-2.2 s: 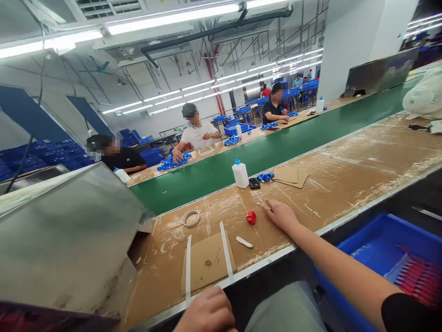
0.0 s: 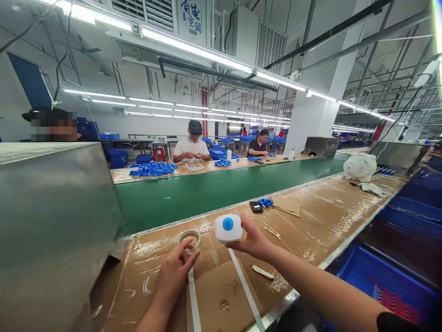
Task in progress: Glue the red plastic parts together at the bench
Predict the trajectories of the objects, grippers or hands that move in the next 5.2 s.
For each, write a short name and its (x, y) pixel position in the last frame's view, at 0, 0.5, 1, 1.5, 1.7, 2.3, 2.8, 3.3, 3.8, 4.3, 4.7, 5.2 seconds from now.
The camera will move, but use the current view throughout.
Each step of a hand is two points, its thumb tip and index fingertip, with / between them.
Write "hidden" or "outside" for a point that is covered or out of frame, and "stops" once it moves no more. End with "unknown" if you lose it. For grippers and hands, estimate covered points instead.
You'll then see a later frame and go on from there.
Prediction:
white glue bottle with blue nozzle: (229, 228) (225, 242) (236, 258) (237, 256) (236, 257) (236, 256) (237, 257) (239, 249) (242, 218) stops
small clear plastic cup: (191, 249) (190, 250) (189, 251) (198, 255) (199, 256) (200, 256) (200, 259) (204, 264) (217, 281) (220, 284) stops
left hand: (197, 251)/(193, 240) (197, 251)/(194, 241) (200, 252)/(194, 244) (207, 261)/(203, 249) (208, 262)/(204, 250) (209, 263)/(205, 251) (210, 264)/(206, 252) (212, 272)/(210, 259) (222, 291)/(221, 275) (222, 293)/(222, 277) (223, 295)/(221, 280) (225, 294)/(221, 280)
right hand: (227, 247)/(227, 220) (226, 255)/(226, 228) (248, 256)/(234, 244) (244, 251)/(233, 248) (244, 251)/(232, 249) (245, 252)/(233, 248) (245, 252)/(233, 249) (247, 249)/(237, 237) (239, 231)/(244, 213) stops

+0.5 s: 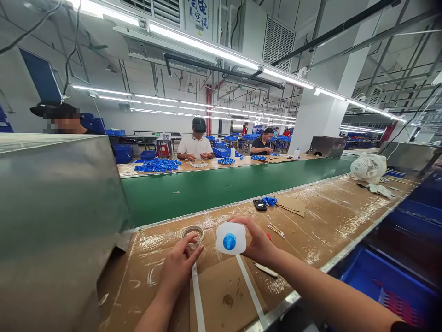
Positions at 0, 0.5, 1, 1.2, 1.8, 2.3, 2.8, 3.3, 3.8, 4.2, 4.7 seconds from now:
white glue bottle with blue nozzle: (231, 238) (240, 255) (241, 253) (240, 254) (240, 253) (241, 254) (243, 246) (247, 215) stops
small clear plastic cup: (194, 245) (193, 246) (202, 251) (203, 251) (204, 252) (204, 254) (208, 259) (221, 277) (223, 280) stops
left hand: (201, 246)/(198, 237) (204, 247)/(198, 239) (212, 257)/(207, 244) (212, 258)/(208, 245) (213, 258)/(209, 246) (214, 259)/(210, 248) (216, 268)/(214, 255) (226, 288)/(225, 272) (225, 289)/(225, 273) (227, 291)/(225, 276) (229, 290)/(225, 276)
right hand: (230, 251)/(231, 225) (252, 253)/(238, 241) (248, 248)/(237, 245) (248, 248)/(236, 246) (249, 249)/(237, 245) (249, 249)/(237, 246) (252, 247)/(241, 234) (243, 228)/(248, 210) stops

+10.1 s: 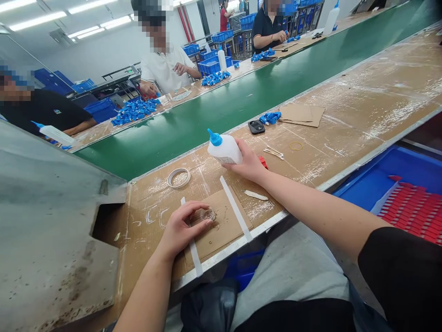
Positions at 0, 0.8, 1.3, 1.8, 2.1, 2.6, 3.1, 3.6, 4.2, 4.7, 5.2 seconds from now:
white glue bottle with blue nozzle: (224, 149) (217, 177) (207, 181) (204, 175) (206, 175) (205, 176) (207, 176) (214, 181) (215, 161) (231, 122) (232, 120)
right hand: (223, 165)/(227, 141) (225, 174)/(208, 168) (211, 178)/(201, 184) (204, 176)/(198, 178) (204, 177)/(200, 178) (205, 176)/(199, 178) (208, 175)/(201, 178) (215, 177)/(207, 178) (219, 173)/(211, 150) (224, 129)/(231, 117) (228, 131)/(233, 118)

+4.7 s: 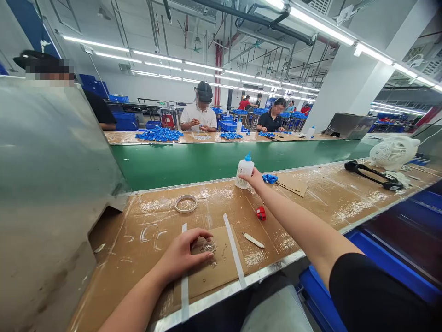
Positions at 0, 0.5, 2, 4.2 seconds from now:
larger red plastic part: (261, 213) (261, 213) (202, 205) hidden
left hand: (211, 254)/(211, 239) (211, 253)/(211, 241) (199, 204)/(206, 202) unknown
right hand: (239, 176)/(245, 169) (240, 178)/(245, 170) (211, 217)/(211, 193) (211, 211)/(214, 208)

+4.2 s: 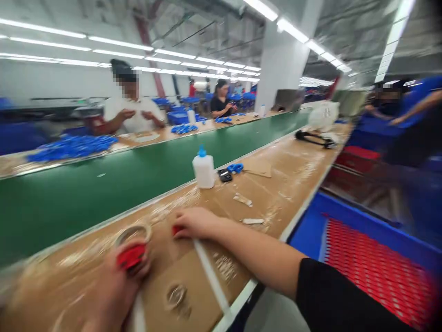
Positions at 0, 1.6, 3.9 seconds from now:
small red plastic piece: (177, 229) (161, 240) (161, 240)
right hand: (168, 241)/(173, 234) (239, 202)/(240, 203) unknown

